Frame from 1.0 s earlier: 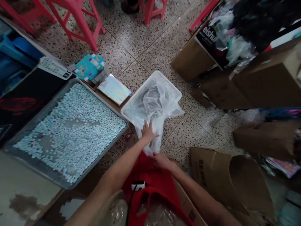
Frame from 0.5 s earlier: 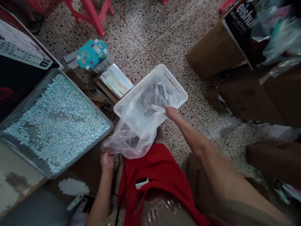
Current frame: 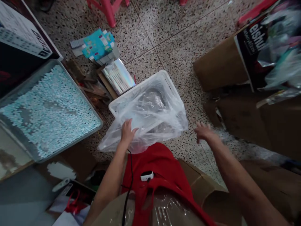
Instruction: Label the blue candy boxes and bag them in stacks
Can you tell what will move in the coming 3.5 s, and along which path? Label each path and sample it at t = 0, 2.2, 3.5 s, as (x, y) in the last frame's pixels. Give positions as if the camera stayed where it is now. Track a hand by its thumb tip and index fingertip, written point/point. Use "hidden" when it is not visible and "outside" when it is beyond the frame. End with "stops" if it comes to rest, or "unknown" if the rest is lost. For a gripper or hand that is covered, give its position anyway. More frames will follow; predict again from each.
translucent plastic liner bag: (147, 119) (150, 101) (153, 104)
left hand: (136, 130)/(133, 122) (112, 122)/(112, 120) (138, 102)/(135, 101)
right hand: (190, 131)/(190, 123) (178, 96)/(177, 92) (159, 109)/(160, 105)

